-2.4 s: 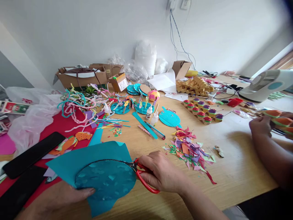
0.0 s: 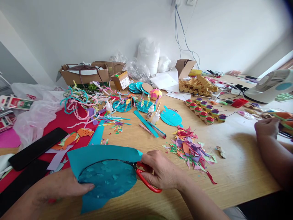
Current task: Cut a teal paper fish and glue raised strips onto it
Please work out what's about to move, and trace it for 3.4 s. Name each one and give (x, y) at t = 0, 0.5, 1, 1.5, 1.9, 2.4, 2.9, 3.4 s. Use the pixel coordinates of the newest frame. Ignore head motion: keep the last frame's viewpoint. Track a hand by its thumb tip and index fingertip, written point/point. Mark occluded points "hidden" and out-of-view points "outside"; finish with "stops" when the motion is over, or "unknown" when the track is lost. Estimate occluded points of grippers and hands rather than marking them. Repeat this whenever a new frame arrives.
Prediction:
red-handled scissors: (142, 172) (141, 169) (143, 170) (142, 169) (142, 169) (154, 174) (147, 170) (143, 170)
left hand: (94, 186)/(107, 169) (92, 187)/(105, 173) (91, 186)/(103, 171) (92, 187)/(104, 172) (90, 187)/(103, 172) (90, 180)/(103, 171) (92, 184)/(104, 175) (96, 187)/(107, 179)
right hand: (137, 173)/(139, 172) (137, 171)/(142, 171) (139, 173)/(140, 170) (138, 170)/(141, 172) (138, 171)/(143, 172) (147, 176)/(152, 182) (143, 172)/(149, 177) (137, 172)/(143, 175)

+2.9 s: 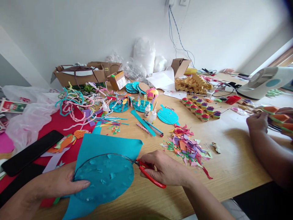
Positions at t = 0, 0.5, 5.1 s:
red-handled scissors: (144, 168) (140, 169) (141, 174)
right hand: (140, 170)/(146, 175) (134, 171)/(140, 174) (138, 178)/(149, 176)

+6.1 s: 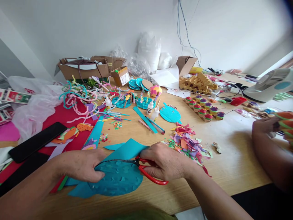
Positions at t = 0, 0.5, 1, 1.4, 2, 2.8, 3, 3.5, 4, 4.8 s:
red-handled scissors: (143, 166) (144, 166) (143, 166) (143, 167) (145, 166) (150, 164) (150, 163) (150, 164) (151, 164) (154, 161)
teal paper-covered disc: (116, 177) (117, 177) (117, 177) (118, 178) (120, 176) (125, 173) (125, 172) (126, 173) (127, 172) (129, 170)
left hand: (100, 174)/(108, 175) (100, 175)/(107, 178) (101, 175)/(110, 178) (102, 176)/(117, 171) (104, 174)/(117, 174) (111, 169)/(114, 170) (111, 169)/(113, 167) (111, 171)/(117, 171) unknown
right hand: (141, 171)/(148, 167) (141, 172)/(147, 169) (140, 171)/(146, 169) (140, 172)/(147, 168) (143, 170)/(151, 167) (149, 168)/(156, 165) (148, 167)/(154, 164) (149, 168)/(157, 166) (150, 168)/(157, 165) (153, 164)/(159, 162)

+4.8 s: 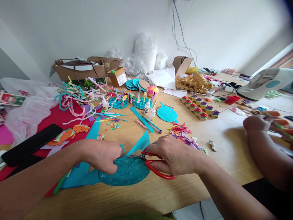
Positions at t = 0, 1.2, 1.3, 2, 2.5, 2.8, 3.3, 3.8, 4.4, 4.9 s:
red-handled scissors: (149, 161) (168, 140) (164, 140) (150, 151) (148, 153) (147, 153) (143, 152) (142, 153) (141, 152) (143, 154)
teal paper-covered disc: (125, 170) (133, 144) (129, 142) (113, 142) (111, 145) (108, 146) (109, 149) (109, 150) (108, 151) (109, 153)
left hand: (111, 166)/(109, 168) (103, 115)/(117, 113) (108, 137)/(120, 133) (107, 138)/(105, 129) (102, 141)/(101, 132) (99, 144)/(98, 132) (99, 148)/(97, 141) (100, 148)/(98, 143) (99, 148)/(99, 144) (100, 151)/(99, 146)
right hand: (148, 164)/(155, 162) (156, 142)/(159, 141) (152, 142)/(154, 141) (146, 149)/(150, 155) (144, 153)/(149, 158) (142, 153)/(148, 157) (139, 152)/(145, 155) (138, 152)/(146, 156) (138, 153)/(145, 156) (139, 156)/(146, 157)

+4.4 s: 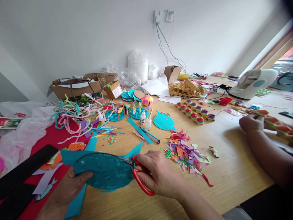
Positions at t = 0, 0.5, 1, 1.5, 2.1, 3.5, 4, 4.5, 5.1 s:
red-handled scissors: (137, 169) (139, 172) (139, 172) (140, 175) (139, 177) (139, 178) (139, 177) (137, 178) (136, 179)
teal paper-covered disc: (103, 170) (104, 173) (104, 174) (104, 175) (105, 176) (106, 178) stops
left hand: (93, 170)/(94, 164) (94, 172)/(93, 167) (94, 173)/(94, 169) (93, 174)/(92, 170) (95, 177)/(95, 170) (94, 179)/(96, 171) (96, 179)/(97, 174) (97, 178)/(98, 173) (96, 180)/(99, 175)
right hand: (134, 171)/(142, 173) (134, 174)/(142, 175) (134, 174)/(142, 176) (135, 177)/(142, 179) (134, 178)/(141, 179) (135, 178)/(145, 181) (134, 179)/(141, 179) (133, 180)/(141, 180) (132, 181)/(140, 181)

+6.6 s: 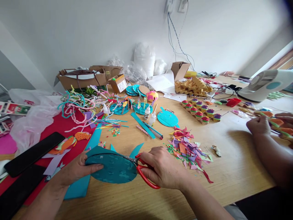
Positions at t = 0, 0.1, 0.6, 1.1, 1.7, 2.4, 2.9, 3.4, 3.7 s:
teal paper-covered disc: (111, 167) (111, 168) (112, 168) (112, 168) (112, 170) (114, 171) (114, 172) (115, 173) (113, 174)
left hand: (103, 167)/(108, 161) (101, 167)/(107, 160) (103, 166)/(109, 159) (103, 169)/(108, 162) (103, 169)/(108, 162) (107, 171)/(111, 167) (106, 172)/(110, 170) (107, 172)/(112, 171) (107, 173)/(112, 173)

